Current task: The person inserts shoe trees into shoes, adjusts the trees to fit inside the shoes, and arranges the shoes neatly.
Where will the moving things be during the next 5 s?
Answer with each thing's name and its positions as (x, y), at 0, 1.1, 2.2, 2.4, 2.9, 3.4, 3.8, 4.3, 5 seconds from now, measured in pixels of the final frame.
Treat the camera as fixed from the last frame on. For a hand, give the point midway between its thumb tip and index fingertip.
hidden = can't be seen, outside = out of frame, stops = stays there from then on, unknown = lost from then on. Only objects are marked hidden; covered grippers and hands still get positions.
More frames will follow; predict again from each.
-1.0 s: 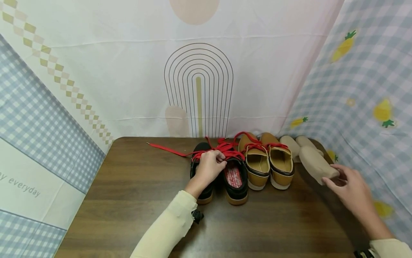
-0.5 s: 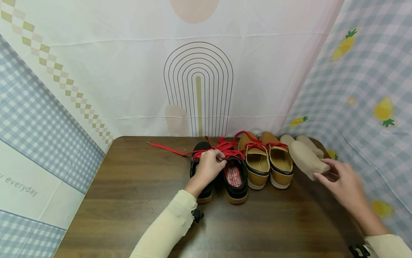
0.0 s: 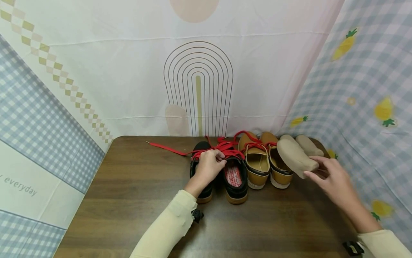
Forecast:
beige shoe tree: (295, 157) (272, 162) (259, 171) (257, 173) (251, 177) (246, 178) (244, 178) (239, 176) (237, 173)
black shoe with red laces: (234, 173) (234, 173) (234, 173) (234, 173) (233, 187) stops
right hand: (308, 166) (287, 169) (273, 174) (271, 176) (264, 179) (256, 180) (253, 180) (248, 180) (244, 175)

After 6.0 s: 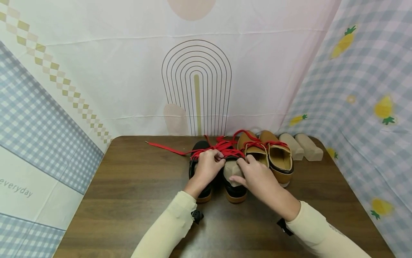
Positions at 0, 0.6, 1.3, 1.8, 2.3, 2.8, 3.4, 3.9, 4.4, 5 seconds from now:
black shoe with red laces: (234, 188) (234, 187) (235, 187) (234, 184) (234, 183) (234, 183) (234, 181) stops
right hand: (236, 172) (233, 170) (232, 171) (231, 168) (230, 167) (230, 167) (232, 166) (235, 162) stops

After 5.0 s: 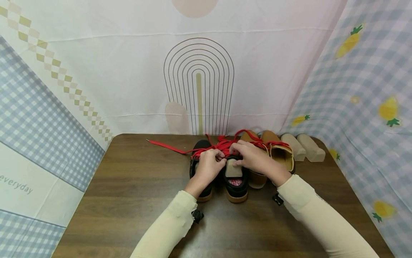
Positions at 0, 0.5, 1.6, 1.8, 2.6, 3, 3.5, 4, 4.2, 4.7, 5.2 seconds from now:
black shoe with red laces: (197, 161) (197, 161) (197, 161) (197, 161) (197, 161) (197, 161) (197, 161) (197, 161) (197, 161) (197, 161) (202, 171)
left hand: (226, 158) (226, 158) (226, 158) (227, 158) (226, 158) (226, 158) (226, 159) (227, 158) (225, 156) (208, 153) (198, 160)
right hand: (233, 161) (233, 162) (233, 161) (233, 161) (232, 162) (232, 161) (231, 161) (231, 160) (234, 159) (244, 165) (245, 171)

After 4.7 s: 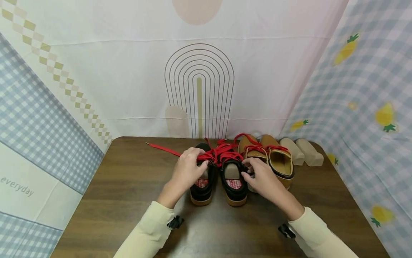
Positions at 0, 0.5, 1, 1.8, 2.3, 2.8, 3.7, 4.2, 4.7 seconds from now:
beige shoe tree: (232, 171) (232, 171) (231, 171) (224, 171) (221, 169) (216, 166) (204, 161) (196, 158) (195, 157)
black shoe with red laces: (233, 176) (233, 175) (231, 175) (224, 175) (221, 173) (216, 170) (205, 166) (199, 163) (198, 162)
black shoe with red laces: (203, 176) (202, 174) (202, 175) (201, 175) (199, 173) (194, 170) (183, 165) (176, 163) (175, 161)
left hand: (207, 157) (197, 163) (194, 167) (194, 168) (191, 168) (186, 164) (173, 160) (167, 156) (164, 154)
right hand: (243, 168) (244, 175) (242, 172) (236, 173) (232, 171) (226, 167) (213, 161) (206, 159) (204, 158)

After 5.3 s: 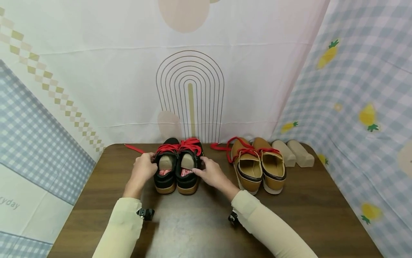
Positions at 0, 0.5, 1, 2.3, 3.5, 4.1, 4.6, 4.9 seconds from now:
black shoe with red laces: (189, 166) (186, 158) stops
tan shoe with red laces: (247, 166) (247, 166) (247, 166) (247, 166) (241, 168) (234, 170) (229, 172) (227, 173)
tan shoe with red laces: (271, 166) (271, 166) (271, 166) (271, 166) (261, 158) (255, 160) (250, 162) (249, 164)
left hand: (158, 159) (156, 154) (167, 150) (203, 169) (209, 174) (207, 173) (205, 173) (203, 173)
right hand: (198, 163) (205, 160) (223, 161) (262, 162) (255, 164) (249, 166) (244, 169) (241, 170)

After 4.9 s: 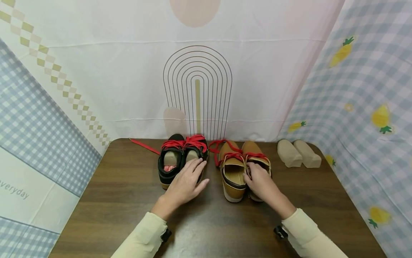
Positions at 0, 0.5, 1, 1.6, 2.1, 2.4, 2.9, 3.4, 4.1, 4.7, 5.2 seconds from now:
tan shoe with red laces: (257, 163) (257, 163) (256, 164) (258, 172) stops
left hand: (208, 170) (208, 169) (207, 169) (207, 166) (212, 159) (217, 159) (222, 157) (222, 160) stops
right hand: (247, 169) (245, 170) (240, 172) (242, 171) (252, 167) (260, 164) (278, 159) (289, 155) (294, 153) stops

